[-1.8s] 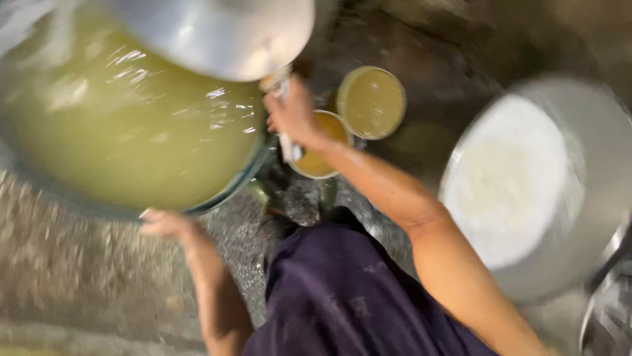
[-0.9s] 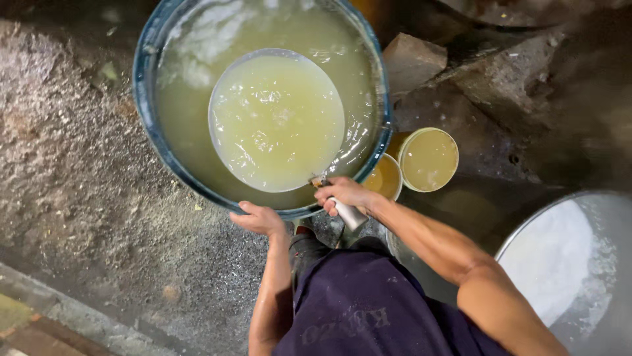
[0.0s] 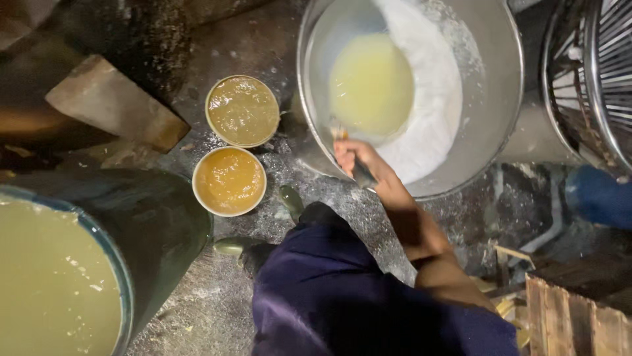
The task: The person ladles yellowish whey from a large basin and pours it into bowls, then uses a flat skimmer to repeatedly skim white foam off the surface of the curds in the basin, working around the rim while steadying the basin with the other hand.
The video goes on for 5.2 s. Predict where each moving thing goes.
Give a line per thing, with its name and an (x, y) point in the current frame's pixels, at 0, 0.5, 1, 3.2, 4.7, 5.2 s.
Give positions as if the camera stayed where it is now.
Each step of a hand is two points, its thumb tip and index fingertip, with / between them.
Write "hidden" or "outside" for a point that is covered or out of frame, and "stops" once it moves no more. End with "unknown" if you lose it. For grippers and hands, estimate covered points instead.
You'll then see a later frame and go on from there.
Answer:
wide metal scoop with handle: (360, 74) (46, 144) outside outside (287, 125) (315, 80)
right hand: (339, 143)/(342, 147) (170, 209)/(168, 200) (59, 242)/(59, 234) (60, 224)/(59, 213) (312, 195)/(310, 192) (312, 155)/(312, 152)

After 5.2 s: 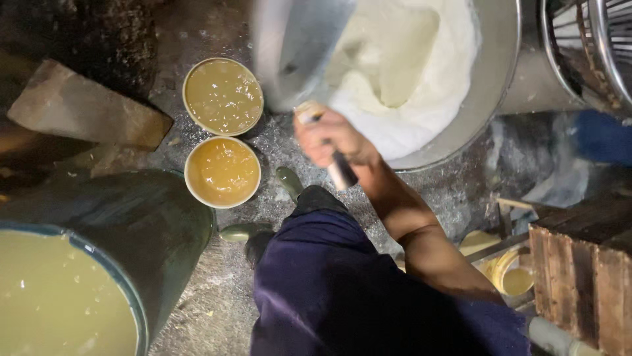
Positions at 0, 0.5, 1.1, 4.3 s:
wide metal scoop with handle: (301, 47) outside (56, 300) hidden
right hand: (308, 136)/(307, 132) (77, 251)/(71, 239) (135, 285)/(135, 280) unknown

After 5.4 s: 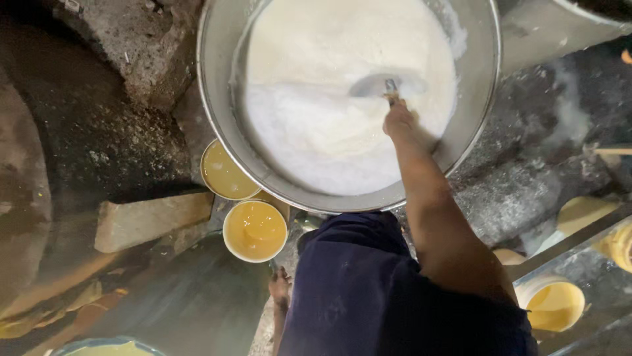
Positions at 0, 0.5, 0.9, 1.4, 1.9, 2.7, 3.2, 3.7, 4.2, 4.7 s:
wide metal scoop with handle: (387, 83) (404, 98) (312, 3) (270, 70) (315, 100) (391, 126) (354, 16) (275, 54) (291, 73) (347, 104)
left hand: (281, 254)/(286, 258) (278, 244)/(277, 246) (269, 251)/(268, 252) (293, 269)/(295, 276) (279, 245)/(280, 248) (285, 247)/(287, 252) (273, 245)/(277, 247) (283, 245)/(280, 247) (276, 234)/(276, 236) (280, 242)/(282, 244)
right hand: (391, 114)/(400, 100) (437, 122)/(448, 118) (347, 68)/(361, 51) (296, 98)/(307, 80) (335, 130)/(341, 119) (412, 140)/(423, 130) (354, 65)/(368, 42) (298, 51)/(302, 45) (300, 82)/(303, 75) (355, 119)/(363, 115)

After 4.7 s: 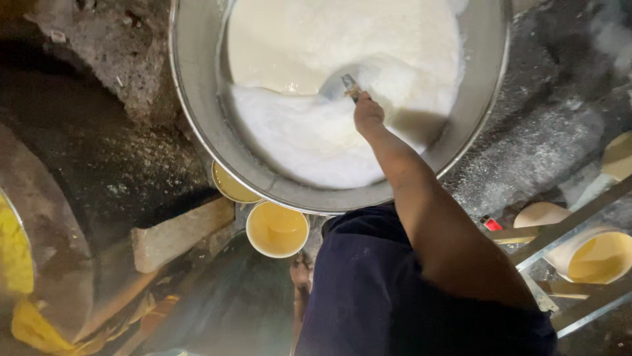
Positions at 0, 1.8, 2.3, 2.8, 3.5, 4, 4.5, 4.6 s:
wide metal scoop with handle: (348, 82) hidden hidden (397, 65) (426, 84) (407, 59) (329, 64) (313, 63)
left hand: (301, 239)/(304, 239) (278, 220)/(266, 214) (278, 217)/(270, 212) (277, 210)/(266, 203) (276, 207)/(264, 198) (277, 209)/(266, 200) (275, 205)/(266, 197) (275, 204)/(265, 195)

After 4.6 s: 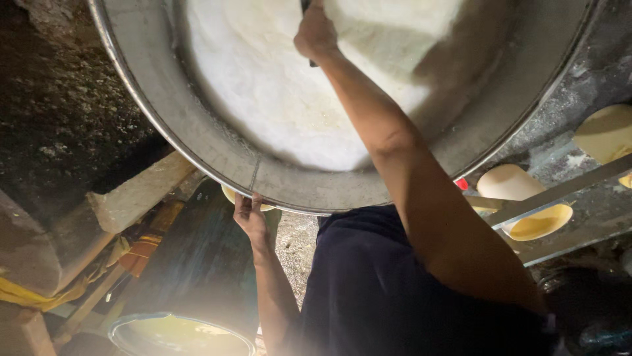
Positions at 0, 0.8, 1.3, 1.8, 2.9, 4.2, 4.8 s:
wide metal scoop with handle: (306, 6) (275, 89) (349, 120) (435, 139) (370, 45) hidden (470, 54)
left hand: (257, 189)/(245, 178) (253, 173)/(233, 159) (254, 166)/(231, 154) (256, 159)/(228, 147) (253, 165)/(230, 151) (254, 194)/(241, 181) (253, 192)/(236, 179)
right hand: (300, 22)/outside (298, 115)/(301, 99) (371, 150)/(376, 131) (470, 163)/(475, 155) (471, 98)/(489, 85) outside/(428, 2) (427, 79)/(423, 85)

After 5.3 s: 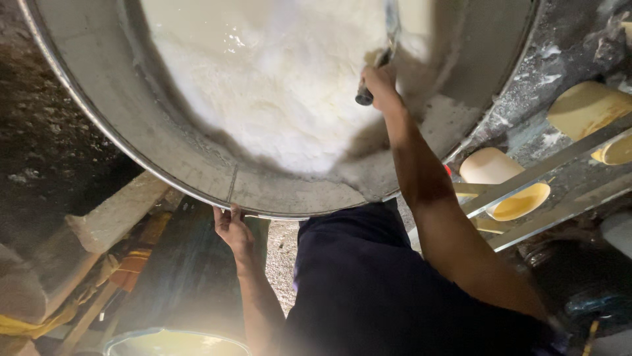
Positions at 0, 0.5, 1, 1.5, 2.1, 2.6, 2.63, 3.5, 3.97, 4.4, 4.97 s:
wide metal scoop with handle: (393, 25) (300, 12) (202, 50) (245, 100) (335, 131) (406, 139) (411, 140) (410, 120) (221, 56) (259, 21) hidden
left hand: (235, 202)/(218, 190) (237, 203)/(222, 193) (235, 194)/(220, 182) (230, 181)/(207, 169) (229, 178)/(207, 166) (232, 171)/(205, 158) (233, 170)/(207, 157) (230, 174)/(213, 160) (229, 185)/(211, 171) (230, 192)/(217, 180) (231, 199)/(219, 187)
right hand: (361, 65)/(362, 71) (286, 31)/(306, 9) (227, 62)/(232, 55) (267, 113)/(273, 103) (356, 152)/(361, 137) (453, 159)/(457, 147) (461, 162)/(465, 150) (516, 160)/(538, 160) (295, 56)/(291, 47) outside (387, 17)/(399, 11)

